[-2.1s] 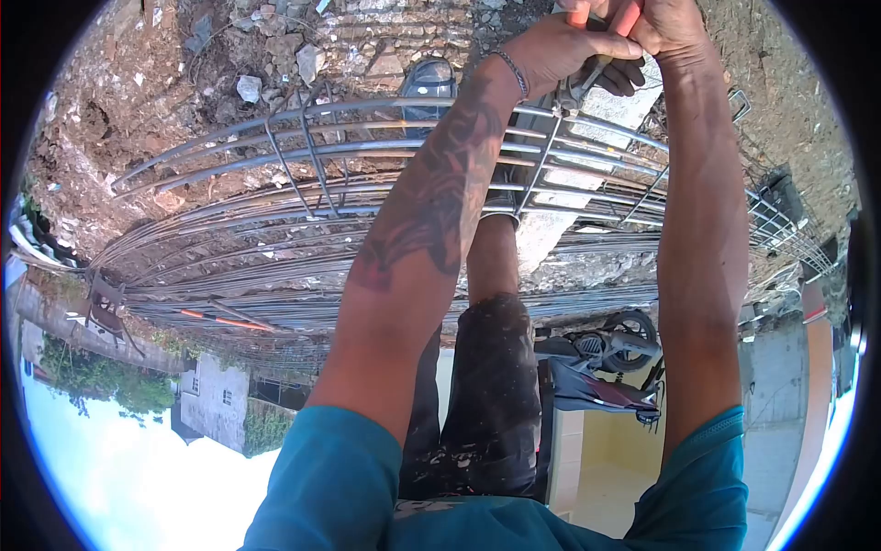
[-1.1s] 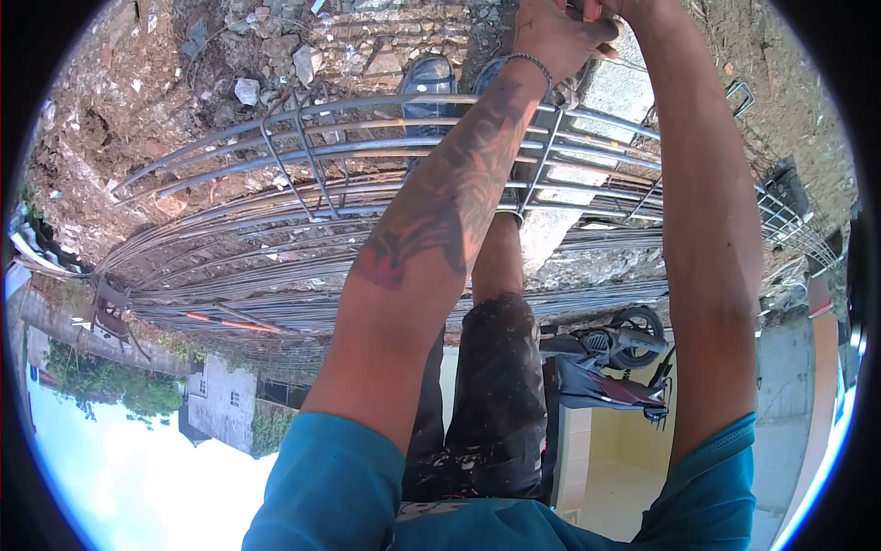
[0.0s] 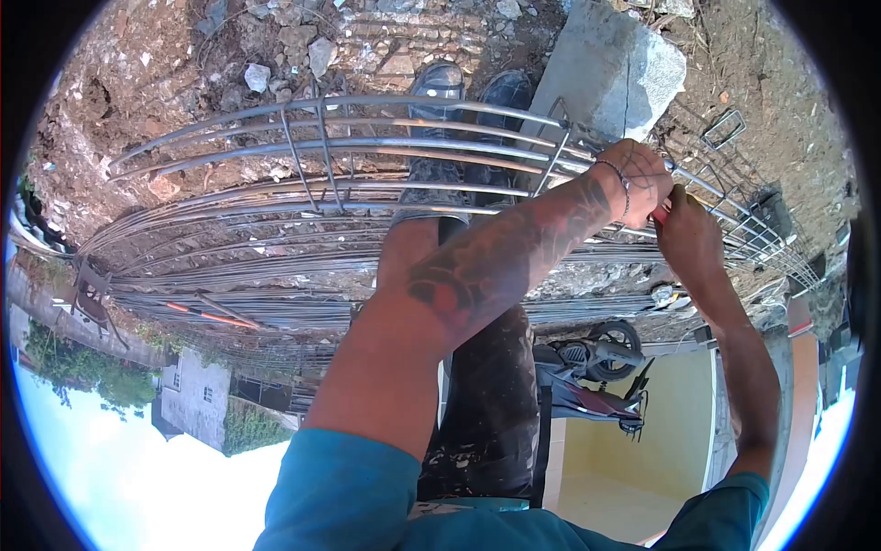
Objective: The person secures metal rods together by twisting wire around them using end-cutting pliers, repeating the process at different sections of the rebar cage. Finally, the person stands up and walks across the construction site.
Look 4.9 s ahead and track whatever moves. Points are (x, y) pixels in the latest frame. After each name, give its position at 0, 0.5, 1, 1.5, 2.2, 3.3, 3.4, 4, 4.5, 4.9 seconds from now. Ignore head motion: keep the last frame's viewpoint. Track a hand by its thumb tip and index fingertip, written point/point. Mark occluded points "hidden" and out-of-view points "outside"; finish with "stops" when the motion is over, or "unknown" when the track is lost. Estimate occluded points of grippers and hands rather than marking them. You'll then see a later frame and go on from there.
red-handled end-cutting pliers: (658, 209) (667, 243) (590, 267) (605, 206) (601, 243) (523, 306) (523, 307) (521, 365) (509, 349) (515, 300)
left hand: (643, 209)/(644, 191) (620, 242)/(639, 218) (565, 156)/(562, 116) (553, 155)/(560, 86) (549, 165)/(552, 93) (558, 167)/(554, 97) (559, 166)/(556, 98) (527, 329)/(525, 308) (502, 285)/(516, 283) (501, 288)/(516, 285)
right hand: (649, 218)/(665, 208) (653, 256)/(658, 254) (577, 279)/(574, 272) (591, 231)/(587, 228) (585, 262)/(573, 263) (507, 326)/(498, 313) (507, 327)/(495, 318) (512, 392)/(486, 382) (503, 387)/(486, 352) (502, 332)/(534, 308)

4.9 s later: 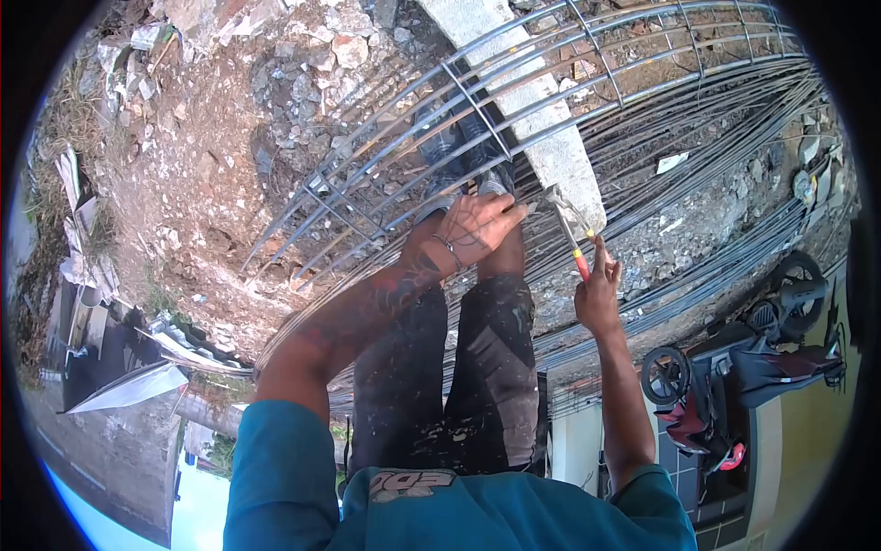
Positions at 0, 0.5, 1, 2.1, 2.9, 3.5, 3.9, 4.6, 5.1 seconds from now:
red-handled end-cutting pliers: (578, 242) (575, 239) (582, 257) (548, 249) (577, 291) (584, 244) (537, 311) (584, 192) (584, 184)
short piece of tie wire: (534, 207) (497, 197) (486, 180) hidden hidden hidden hidden hidden (508, 199)
left hand: (508, 221)/(523, 210) (491, 216)/(494, 203) (486, 196)/(492, 188) (502, 207)/(507, 196) (517, 219)/(526, 209) (565, 201)/(566, 226) (483, 126)/(496, 137) (530, 223)/(538, 231) (505, 217)/(509, 207)
right hand: (587, 285)/(602, 240) (576, 273)/(571, 254) (597, 279)/(596, 278) (592, 284)/(590, 281) (599, 316)/(594, 315) (540, 304)/(556, 277) (554, 354)/(552, 335) (567, 222)/(586, 203) (530, 156)/(511, 165)

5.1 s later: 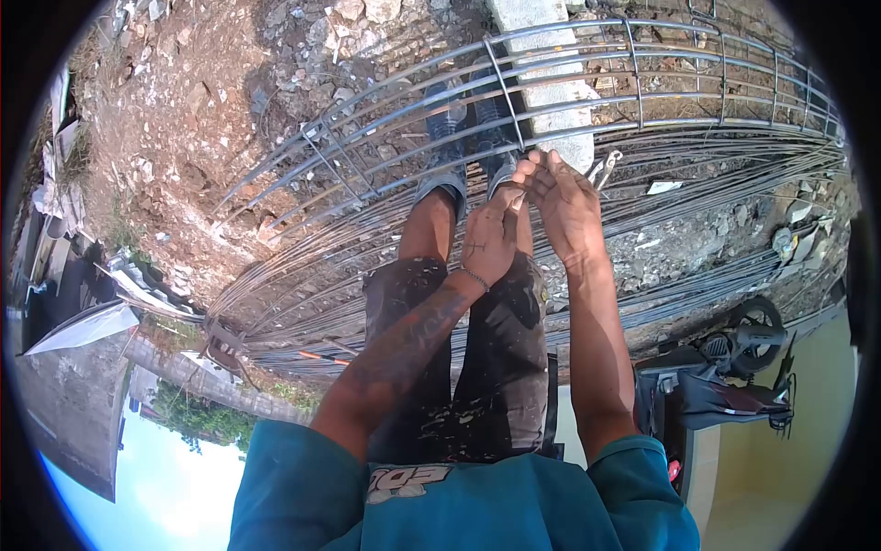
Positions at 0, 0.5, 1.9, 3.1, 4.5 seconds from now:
short piece of tie wire: (523, 189) (560, 130) (524, 52) (526, 83) (515, 87)
left hand: (516, 206)/(520, 197) (512, 142)/(487, 109) (513, 121)/(485, 96) (506, 84)/(517, 74) (503, 79)/(503, 72)
right hand: (558, 154)/(534, 158) (562, 132)/(556, 142) (539, 69)/(535, 53) (537, 101)/(538, 96) (523, 105)/(523, 101)

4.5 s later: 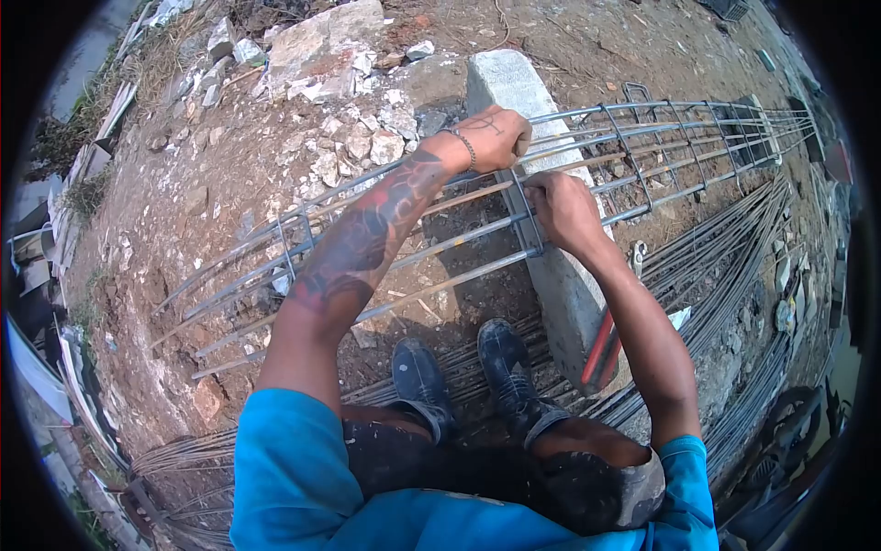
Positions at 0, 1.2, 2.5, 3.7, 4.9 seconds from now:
short piece of tie wire: (524, 171) hidden (511, 184) hidden (509, 177)
left hand: (512, 160)/(510, 153) (518, 200)/(532, 181) (502, 191)/(488, 177) (513, 177)/(492, 186) (501, 126)/(502, 143)
right hand: (536, 192)/(533, 196) (525, 188)/(520, 174) (518, 180)/(520, 182) (514, 190)/(519, 174) (512, 189)/(522, 174)

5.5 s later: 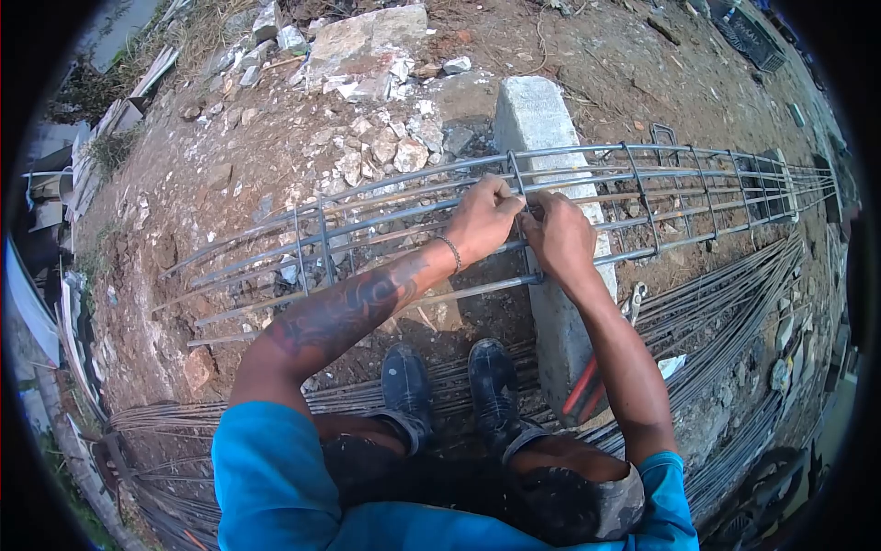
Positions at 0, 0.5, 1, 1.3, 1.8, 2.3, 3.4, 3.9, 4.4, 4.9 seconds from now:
short piece of tie wire: (524, 205) (523, 199) (526, 203) (527, 204) (537, 191) (547, 179) (546, 189) (530, 169) (521, 169) (523, 192)
left hand: (518, 199)/(508, 199) (509, 199)/(506, 183) (502, 219)/(513, 194) (511, 214)/(514, 186) (514, 208)/(521, 190) (536, 194)/(530, 193) (540, 198)/(528, 192) (532, 189)/(520, 192) (521, 184)/(515, 182) (517, 184)/(513, 190)
right hand: (525, 219)/(533, 202) (531, 219)/(534, 209) (531, 218)/(531, 201) (545, 228)/(546, 202) (534, 176)/(525, 159) (548, 220)/(577, 199) (523, 213)/(543, 209) (521, 216)/(540, 202) (529, 209)/(535, 203) (528, 207)/(538, 205)

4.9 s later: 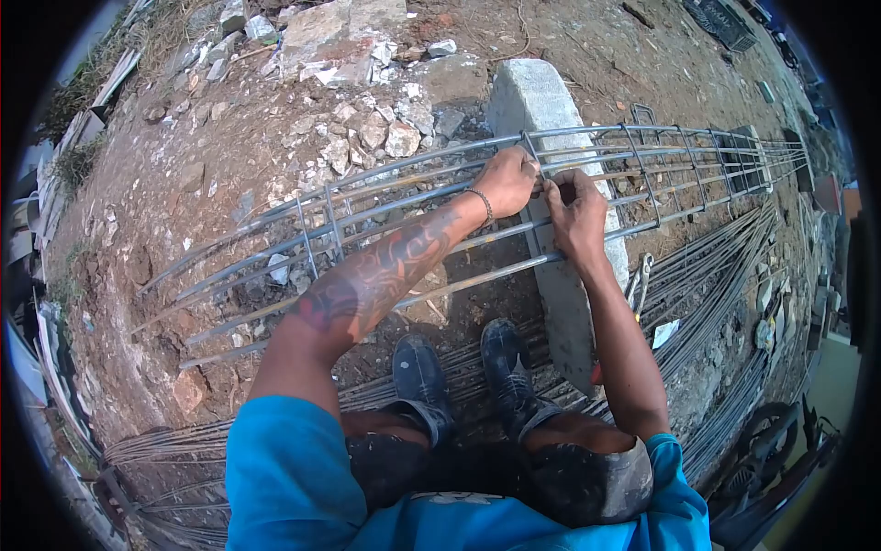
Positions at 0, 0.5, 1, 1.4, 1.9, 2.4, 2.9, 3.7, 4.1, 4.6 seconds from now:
red-handled end-cutting pliers: (628, 311) (629, 316) (664, 312) (612, 241) (582, 210) (574, 179) (585, 190) (621, 188) (606, 175) (612, 178)
short piece of tie wire: (540, 171) (542, 183) (541, 182) (541, 185) (537, 190) (539, 186) (538, 172) hidden hidden hidden
left hand: (533, 163)/(527, 169) (537, 162)/(535, 176) (533, 164)/(533, 176) (526, 175)/(525, 185) (526, 181)/(530, 192) (524, 188)/(530, 192) (532, 199)/(531, 194) (576, 165)/(592, 215) (587, 182)/(591, 189) (561, 179)/(584, 184)
right hand: (548, 186)/(556, 183) (609, 321)/(636, 318) (660, 330)/(656, 316) (635, 253)/(616, 241) (600, 204)/(572, 225) (588, 174)/(571, 187) (586, 191)/(581, 208) (633, 192)/(625, 179) (629, 164)/(654, 185) (656, 163)/(666, 167)

